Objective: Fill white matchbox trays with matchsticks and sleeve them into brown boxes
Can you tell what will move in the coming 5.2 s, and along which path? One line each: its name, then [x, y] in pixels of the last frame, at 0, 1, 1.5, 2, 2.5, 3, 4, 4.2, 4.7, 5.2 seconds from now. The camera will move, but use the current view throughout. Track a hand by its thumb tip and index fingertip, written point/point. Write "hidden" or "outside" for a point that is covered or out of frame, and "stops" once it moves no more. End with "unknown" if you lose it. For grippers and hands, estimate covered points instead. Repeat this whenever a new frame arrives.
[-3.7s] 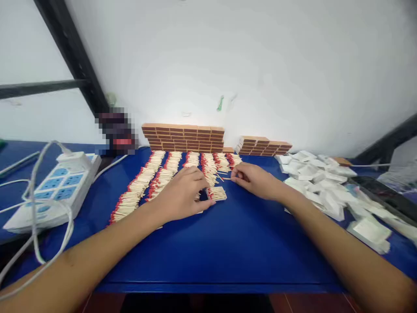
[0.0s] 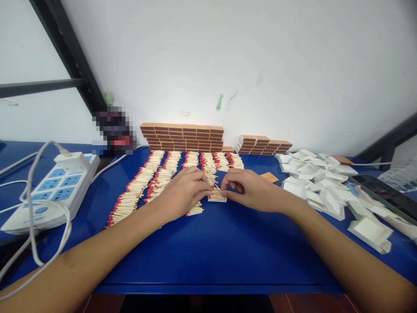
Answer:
left hand: [212, 193]/[214, 194] [219, 199]/[217, 188] [218, 205]/[213, 197] [215, 202]/[210, 195] stops
right hand: [222, 192]/[226, 195] [219, 189]/[221, 193] [220, 193]/[216, 196] [221, 193]/[224, 196] [221, 190]/[224, 194] [229, 174]/[230, 176] [226, 178]/[226, 178] [226, 178]/[226, 180] [228, 180]/[232, 182] [228, 179]/[234, 185]

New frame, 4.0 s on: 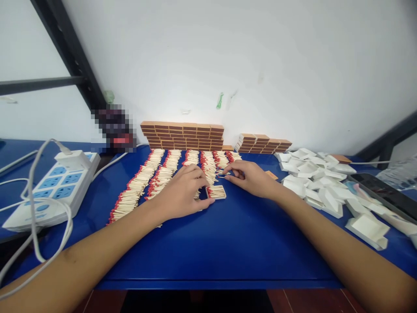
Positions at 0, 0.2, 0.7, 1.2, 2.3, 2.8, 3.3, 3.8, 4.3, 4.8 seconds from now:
red-tipped matchstick: hidden [221, 174] [224, 179] [224, 177] [225, 180] [217, 185] [215, 188] hidden hidden hidden
right hand: [225, 176]/[225, 176] [226, 176]/[226, 177] [228, 178]/[232, 180] [228, 177]/[233, 182] [227, 181]/[224, 179] [222, 183]/[226, 187] [220, 190]/[223, 195] [221, 188]/[222, 191] [221, 188]/[214, 194] [222, 182]/[218, 185]

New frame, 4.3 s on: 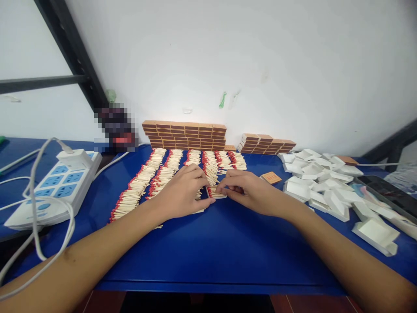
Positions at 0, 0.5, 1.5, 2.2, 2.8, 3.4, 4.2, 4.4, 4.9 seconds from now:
white matchbox tray filled with matches: [217, 192] [217, 193] [218, 193] [220, 189] [223, 190] [223, 184] [220, 189] [218, 191] [214, 188]
brown matchbox sleeve: [271, 178] [271, 178] [271, 178] [255, 185] [238, 192] [246, 191] [239, 193] [235, 195] [228, 189]
left hand: [216, 200]/[210, 191] [215, 200]/[209, 191] [215, 201]/[210, 193] [217, 197]/[210, 191] [220, 198]/[214, 193] [223, 192]/[216, 187] [225, 186]/[223, 189] [223, 185]/[223, 189] [229, 177]/[223, 184]
right hand: [223, 190]/[216, 195] [225, 183]/[220, 186] [269, 173]/[275, 175] [254, 190]/[248, 181] [239, 196]/[234, 178] [245, 195]/[247, 178] [238, 200]/[237, 183] [235, 202]/[235, 185] [230, 198]/[227, 179]

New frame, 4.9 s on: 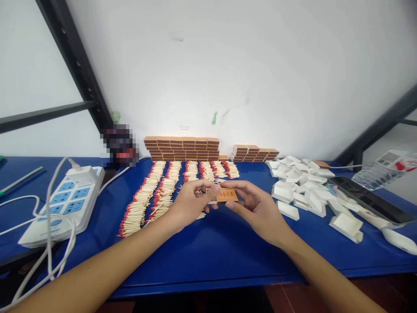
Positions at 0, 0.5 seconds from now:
brown matchbox sleeve: [227, 195] [205, 201]
left hand: [226, 185]/[222, 192] [190, 167]/[205, 178]
right hand: [228, 203]/[224, 187] [205, 215]/[197, 183]

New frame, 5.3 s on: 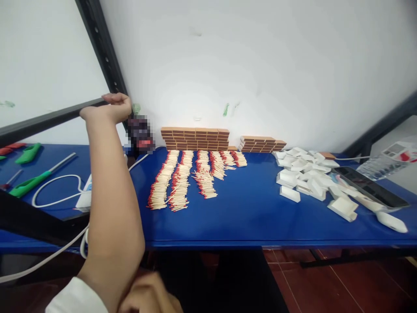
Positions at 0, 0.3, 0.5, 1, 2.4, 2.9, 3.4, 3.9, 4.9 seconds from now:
white matchbox tray: [290, 194] [290, 194] [289, 192] [256, 188] [227, 187] [228, 189] [228, 190] [227, 187] [227, 186]
red-tipped matchstick: hidden hidden hidden hidden [243, 171] [241, 173] [240, 174] [238, 174] [227, 186]

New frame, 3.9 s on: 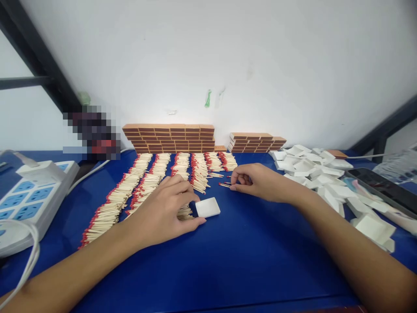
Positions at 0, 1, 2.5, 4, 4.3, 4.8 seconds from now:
red-tipped matchstick: [225, 185] [206, 209] stops
red-tipped matchstick: hidden hidden [222, 187] [209, 192] [206, 198] [207, 206]
right hand: [230, 187]/[236, 188] [226, 183]/[231, 186] [225, 181]/[230, 185] [215, 191]/[217, 195] [214, 196]/[215, 200] [216, 194]/[219, 196]

